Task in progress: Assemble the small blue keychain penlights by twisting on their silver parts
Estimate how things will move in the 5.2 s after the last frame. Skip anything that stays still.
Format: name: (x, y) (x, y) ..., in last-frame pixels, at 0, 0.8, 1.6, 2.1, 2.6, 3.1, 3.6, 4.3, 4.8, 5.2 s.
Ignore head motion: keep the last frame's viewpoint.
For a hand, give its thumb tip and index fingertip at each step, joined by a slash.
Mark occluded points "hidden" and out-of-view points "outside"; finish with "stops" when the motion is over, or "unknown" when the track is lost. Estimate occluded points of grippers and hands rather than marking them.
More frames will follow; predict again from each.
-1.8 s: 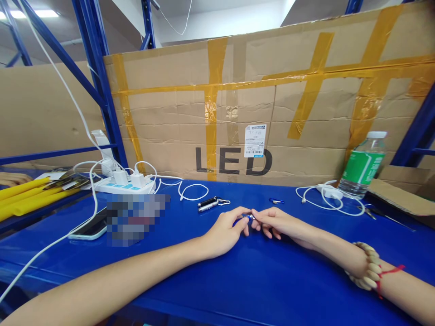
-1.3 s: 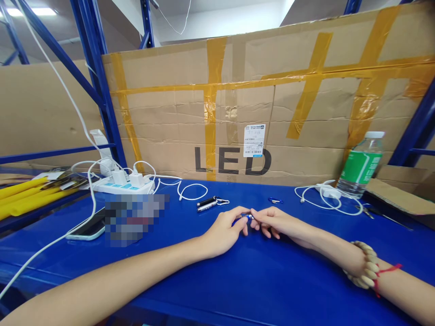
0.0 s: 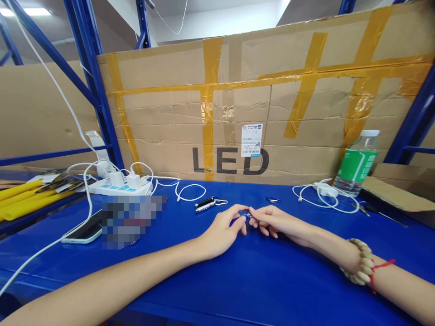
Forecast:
blue penlight body: (242, 216) (240, 210) (241, 223) (237, 219) (237, 218) (236, 214) (235, 212) (236, 214) (239, 221) (240, 225)
small silver penlight tip: (247, 215) (245, 209) (251, 220) (249, 217) (248, 216) (247, 212) (244, 210) (244, 211) (249, 218) (250, 224)
left hand: (247, 217)/(254, 214) (242, 211)/(249, 210) (249, 224)/(246, 226) (249, 224)/(246, 223) (250, 221)/(252, 219) (248, 212)/(248, 214) (245, 211)/(246, 213) (244, 211)/(248, 217) (248, 220)/(251, 230) (250, 226)/(247, 228)
right hand: (247, 208)/(252, 228) (249, 213)/(246, 209) (250, 222)/(252, 223) (246, 219)/(253, 225) (244, 213)/(253, 227) (244, 214)/(252, 224) (246, 214)/(244, 212) (245, 215)/(241, 210) (248, 220)/(249, 217) (249, 224)/(252, 224)

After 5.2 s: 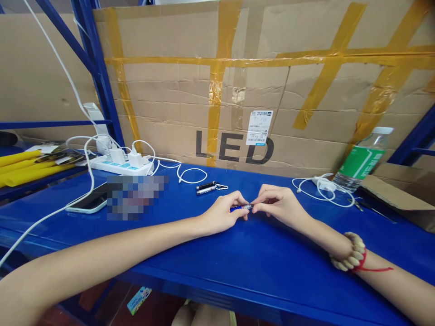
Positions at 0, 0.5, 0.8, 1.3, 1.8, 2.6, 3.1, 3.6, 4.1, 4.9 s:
blue penlight body: (241, 208) (238, 205) (239, 203) (240, 204) (237, 196) (241, 203) (239, 204) (238, 203) (238, 201) (238, 198)
small silver penlight tip: (251, 207) (249, 206) (250, 203) (252, 201) (244, 193) (250, 201) (249, 204) (250, 203) (248, 199) (246, 195)
left hand: (250, 210)/(247, 211) (247, 210)/(245, 209) (248, 207)/(250, 202) (253, 209)/(257, 199) (242, 193)/(246, 203) (249, 202)/(247, 208) (249, 206)/(245, 208) (248, 206)/(252, 202) (248, 201)/(252, 200) (244, 195)/(248, 201)
right hand: (250, 208)/(252, 208) (247, 205)/(251, 209) (246, 202)/(254, 210) (248, 198)/(258, 208) (246, 197)/(246, 190) (249, 203)/(249, 202) (247, 207)/(250, 210) (247, 203)/(251, 211) (247, 198)/(248, 209) (248, 199)/(243, 193)

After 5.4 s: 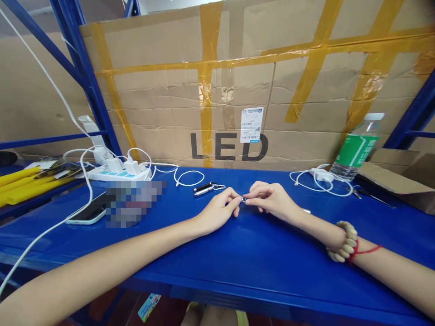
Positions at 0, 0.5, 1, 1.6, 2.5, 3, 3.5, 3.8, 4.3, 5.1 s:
left hand: (243, 197)/(239, 205) (242, 202)/(242, 206) (243, 204)/(242, 206) (244, 205)/(245, 203) (243, 199)/(247, 197) (239, 195)/(245, 197) (242, 199)/(247, 202) (246, 200)/(245, 204) (245, 204)/(241, 205) (246, 205)/(253, 202)
right hand: (244, 203)/(243, 199) (244, 203)/(246, 203) (244, 208)/(249, 207) (244, 203)/(247, 206) (240, 201)/(246, 206) (245, 195)/(241, 192) (249, 197)/(246, 196) (251, 198)/(249, 199) (246, 202)/(248, 206) (244, 203)/(251, 212)

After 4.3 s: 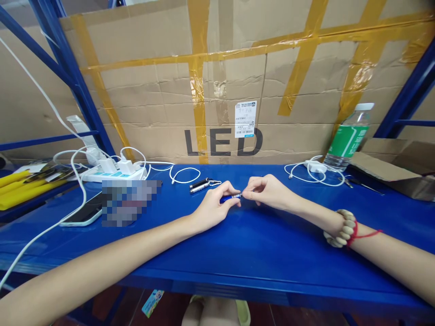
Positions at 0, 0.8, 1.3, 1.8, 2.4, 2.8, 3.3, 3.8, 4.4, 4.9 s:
blue penlight body: (230, 197) (231, 198) (230, 193) (232, 192) (235, 199) (233, 201) (230, 199) (225, 186) stops
small silver penlight tip: (241, 195) (242, 195) (237, 190) (237, 190) (242, 199) (242, 200) (238, 200) (261, 167) (260, 180) (260, 180)
left hand: (240, 198)/(236, 199) (240, 199)/(247, 196) (237, 192)/(242, 194) (235, 191)/(239, 198) (239, 200)/(241, 207) (239, 201)/(238, 204) (241, 203)/(236, 201) (232, 184)/(235, 185) (234, 182)/(237, 186) (235, 184)/(238, 188)
right hand: (241, 196)/(243, 200) (238, 197)/(246, 205) (235, 194)/(244, 197) (241, 193)/(239, 191) (244, 200)/(244, 200) (242, 200)/(245, 200) (236, 199)/(243, 206) (264, 164)/(267, 169) (272, 167)/(273, 170) (263, 190)/(264, 182)

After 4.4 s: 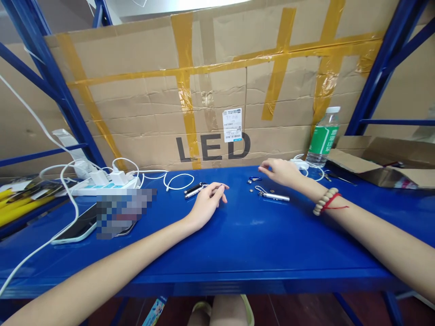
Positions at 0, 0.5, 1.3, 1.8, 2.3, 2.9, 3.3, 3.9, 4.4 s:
blue penlight body: (217, 190) (219, 191) (221, 192) (226, 196) (225, 199) (223, 194) (224, 193) (224, 198) (222, 198)
small silver penlight tip: (250, 181) (250, 181) (239, 178) (235, 194) (234, 197) (230, 191) (231, 190) (234, 196) (232, 196)
left hand: (226, 185)/(230, 188) (227, 186)/(231, 190) (230, 189)/(232, 193) (234, 196)/(237, 200) (231, 200)/(237, 198) (230, 195)/(237, 190) (230, 193)/(235, 195) (231, 197)/(232, 200) (231, 197)/(228, 200)
right hand: (260, 168)/(262, 171) (254, 190)/(255, 183) (239, 179)/(238, 177) (234, 195)/(235, 196) (233, 203)/(238, 202) (228, 196)/(240, 198) (235, 191)/(232, 188) (235, 196)/(237, 197) (233, 198)/(236, 198)

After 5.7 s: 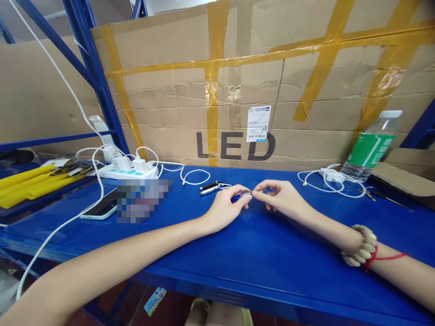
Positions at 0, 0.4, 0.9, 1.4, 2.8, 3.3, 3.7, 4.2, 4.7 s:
small silver penlight tip: (250, 193) (252, 193) (254, 196) (256, 203) (251, 198) (250, 192) (254, 196) (254, 204) (252, 199)
left hand: (252, 195)/(254, 196) (254, 195)/(253, 205) (254, 199)/(255, 204) (256, 205)/(251, 208) (252, 203)/(257, 196) (250, 194)/(254, 195) (253, 198)/(251, 201) (252, 206)/(248, 207) (252, 202)/(248, 203)
right hand: (249, 197)/(253, 195) (256, 198)/(252, 195) (258, 198)/(255, 196) (257, 203)/(258, 205) (249, 201)/(256, 206) (253, 194)/(251, 193) (257, 197)/(256, 197) (254, 205)/(256, 206) (251, 201)/(259, 205)

